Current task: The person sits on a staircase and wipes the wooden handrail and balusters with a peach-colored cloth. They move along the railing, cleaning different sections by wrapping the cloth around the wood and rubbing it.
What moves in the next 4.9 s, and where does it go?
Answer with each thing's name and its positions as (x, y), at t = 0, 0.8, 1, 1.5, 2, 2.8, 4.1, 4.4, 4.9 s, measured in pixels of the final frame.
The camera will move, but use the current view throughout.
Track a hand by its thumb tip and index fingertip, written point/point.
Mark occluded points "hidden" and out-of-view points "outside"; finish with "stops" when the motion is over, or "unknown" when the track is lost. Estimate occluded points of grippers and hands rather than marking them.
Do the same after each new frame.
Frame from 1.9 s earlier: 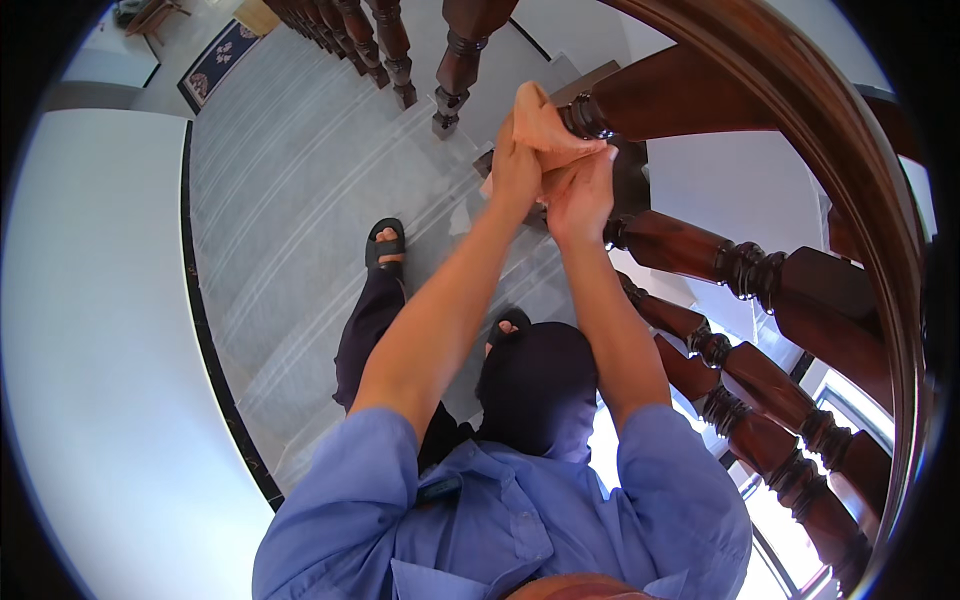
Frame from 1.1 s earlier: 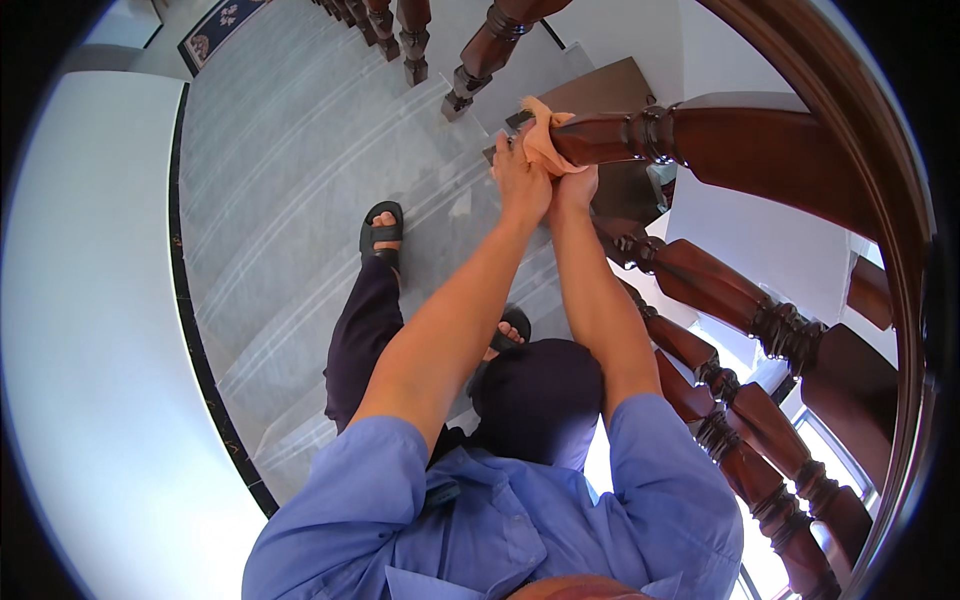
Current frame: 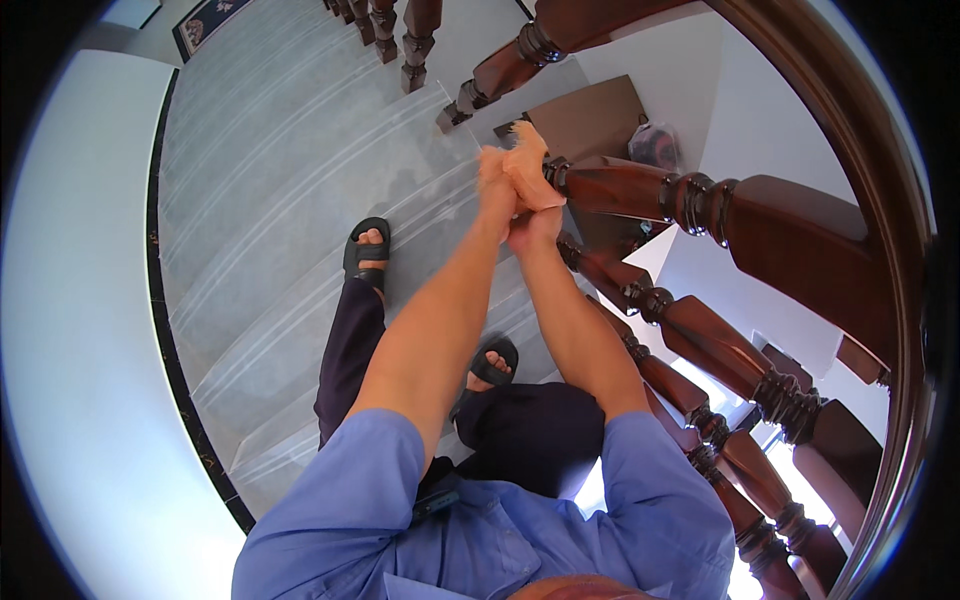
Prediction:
peach-colored cloth: (526, 171) (547, 250) (588, 305) (836, 456) (842, 429) (747, 318) (643, 278) (636, 261) (582, 260)
left hand: (503, 155)/(516, 155) (540, 219)/(550, 219) (565, 260)/(556, 227) (855, 464)/(880, 381) (888, 411)/(886, 340) (770, 367)/(766, 310) (639, 265)/(640, 262) (632, 260)/(633, 256) (568, 250)/(573, 251)
right hand: (548, 181)/(532, 169) (576, 261)/(571, 251) (625, 349)/(625, 336) (858, 487)/(882, 442) (855, 488)/(884, 417) (801, 297)/(779, 264) (677, 289)/(671, 260) (667, 253)/(649, 235) (620, 250)/(608, 240)

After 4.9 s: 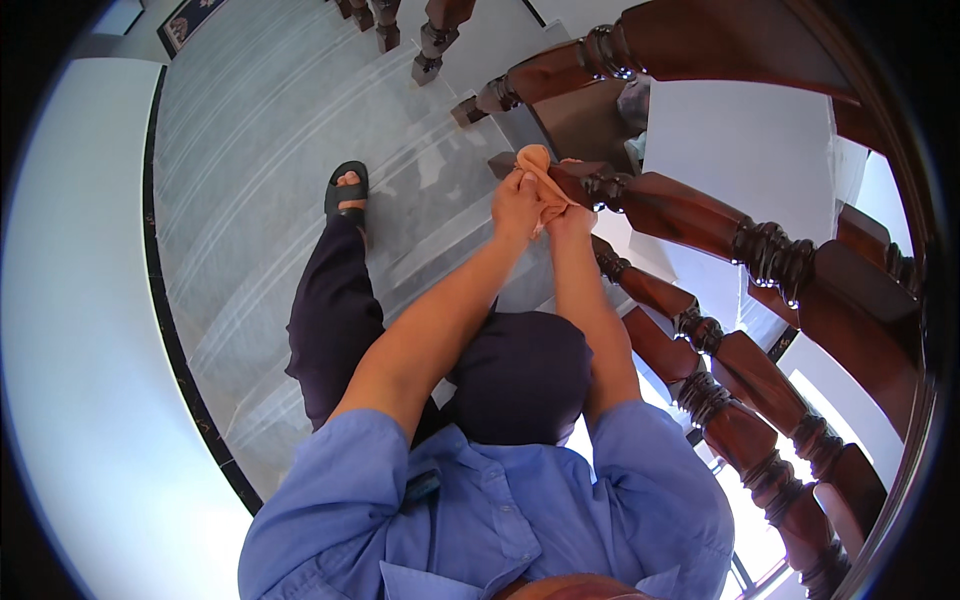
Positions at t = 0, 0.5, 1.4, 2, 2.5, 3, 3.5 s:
peach-colored cloth: (543, 181) (555, 165) (593, 283) (623, 257) (638, 299) (686, 309) (747, 382)
left hand: (527, 171)/(534, 174) (563, 149)/(580, 152) (603, 263)/(602, 254) (621, 249)/(625, 250) (675, 270)/(681, 263) (718, 278)/(727, 279) (802, 363)/(803, 356)
right hand: (582, 169)/(568, 159) (587, 170)/(570, 159) (610, 292)/(605, 279) (647, 248)/(638, 230) (670, 304)/(663, 285) (725, 300)/(719, 273) (775, 390)/(773, 368)

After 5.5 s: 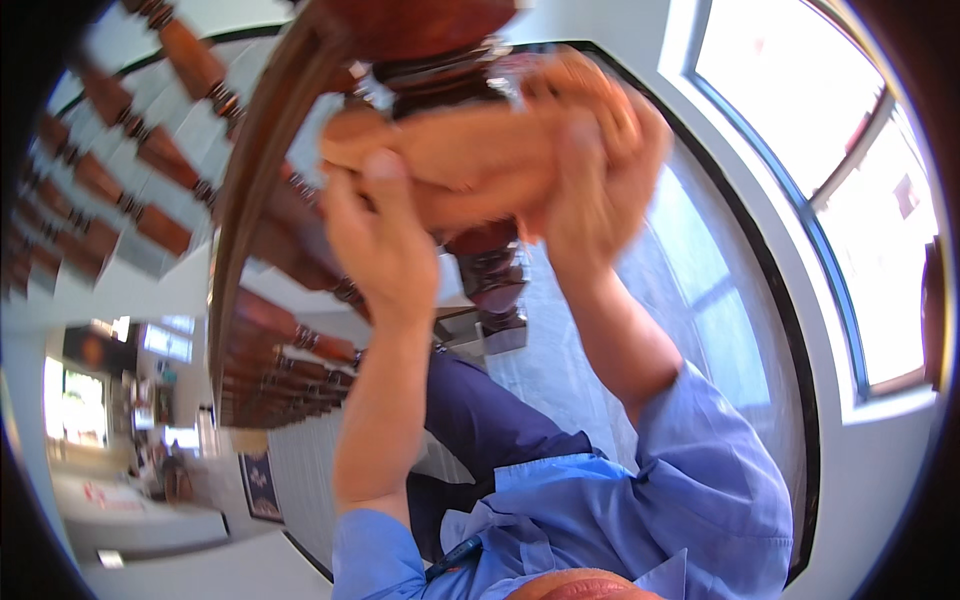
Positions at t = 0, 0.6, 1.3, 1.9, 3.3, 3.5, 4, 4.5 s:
peach-colored cloth: (487, 157) (486, 98) (511, 247) (513, 316) (497, 174) (500, 268) (304, 220) (354, 110)
left hand: (418, 163)/(403, 143) (482, 62)/(406, 18) (503, 252)/(494, 233) (482, 303)/(485, 286) (443, 184)/(439, 159) (461, 262)/(458, 251) (217, 125)/(211, 124) outside/(343, 0)
right hand: (591, 155)/(623, 137) outside/(410, 3) (550, 163)/(529, 163) (547, 282)/(537, 265) (553, 87)/(530, 84) (552, 194)/(541, 201) (374, 222)/(408, 196) (280, 59)/(329, 27)

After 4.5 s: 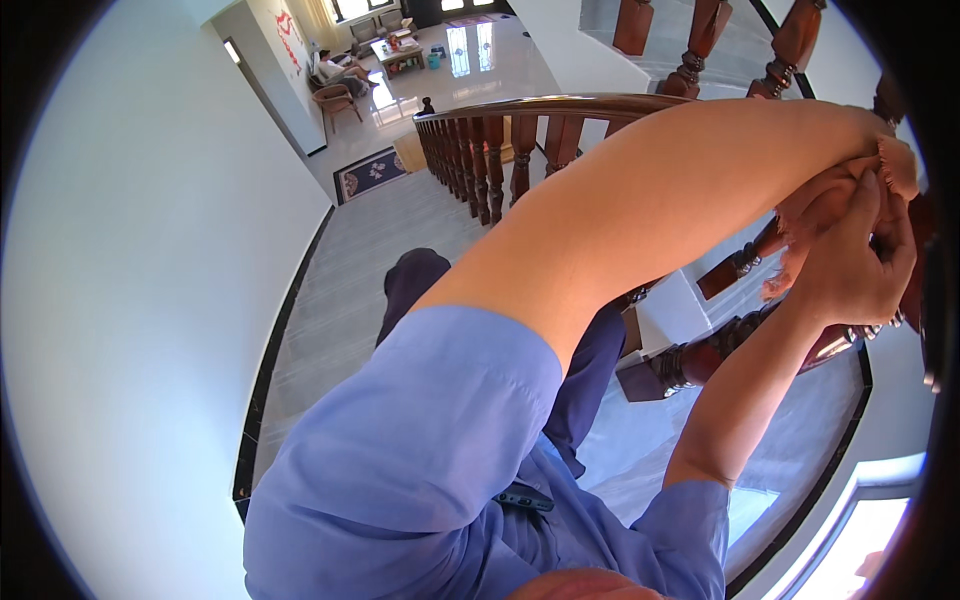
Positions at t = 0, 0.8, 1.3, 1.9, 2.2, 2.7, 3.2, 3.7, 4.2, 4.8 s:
peach-colored cloth: (825, 202) (674, 157) (613, 134) (630, 23) (591, 75) (605, 262) (577, 189) (540, 154) (525, 149) (527, 107)
left hand: (884, 174)/(872, 159) (711, 122)/(707, 113) (613, 85)/(612, 89) outside outside (601, 197)/(601, 144) (540, 100)/(553, 109) (494, 21)/(533, 43) (475, 9)/(525, 26) outside/(484, 4)
right hand: (869, 168)/(884, 192) (705, 112)/(714, 106) (641, 119)/(651, 113) outside (689, 13)/(676, 36) (613, 178)/(623, 158) (633, 170)/(658, 163) (631, 162)/(634, 162) (603, 155)/(587, 168) (642, 59)/(633, 40)

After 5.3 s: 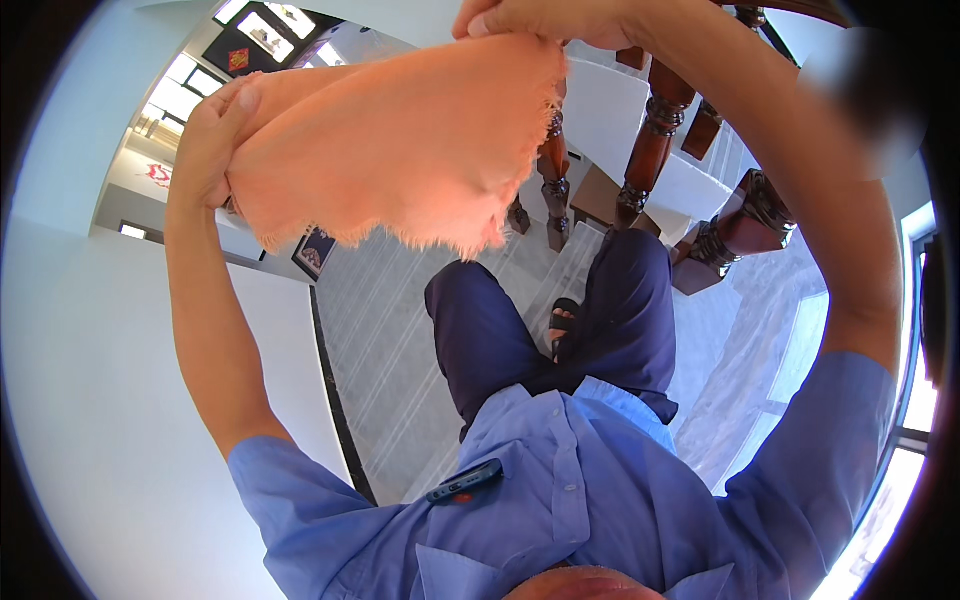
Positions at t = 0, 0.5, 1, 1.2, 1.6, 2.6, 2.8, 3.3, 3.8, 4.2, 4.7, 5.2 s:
peach-colored cloth: (402, 145) (416, 84) outside outside (692, 23) (511, 48) (512, 44) (470, 10) outside (642, 56) outside hidden
left hand: (259, 78)/(275, 79) (289, 56)/(282, 54) outside (527, 18)/(519, 9) outside (477, 21)/(499, 11) (493, 39)/(459, 2) (422, 7)/(419, 10) outside (579, 18)/outside unknown
right hand: (475, 32)/(483, 35) outside unknown

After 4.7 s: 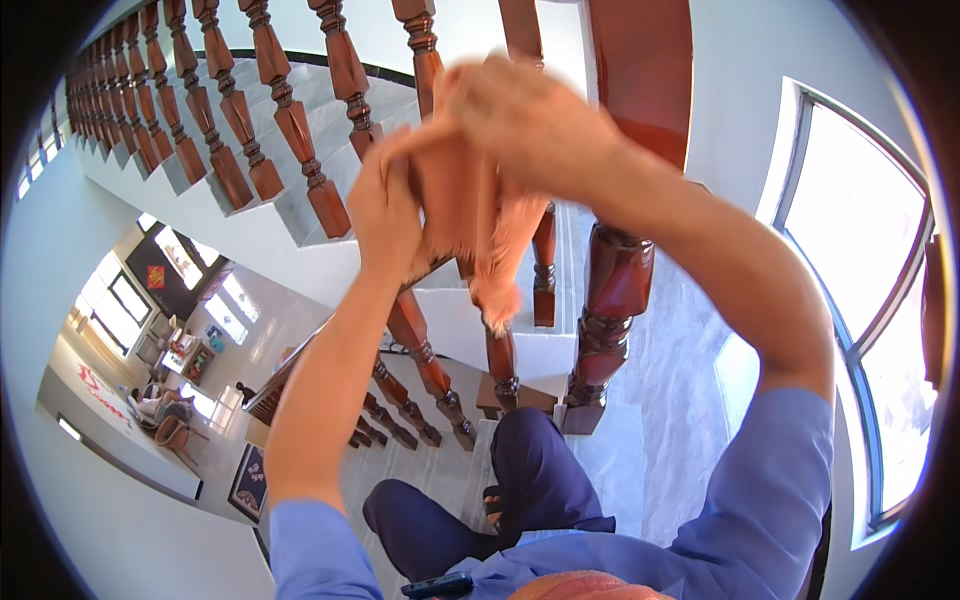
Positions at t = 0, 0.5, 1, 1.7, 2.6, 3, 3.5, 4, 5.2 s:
peach-colored cloth: (473, 202) outside outside outside (644, 188) (625, 228) (624, 221) (631, 216) (618, 331)

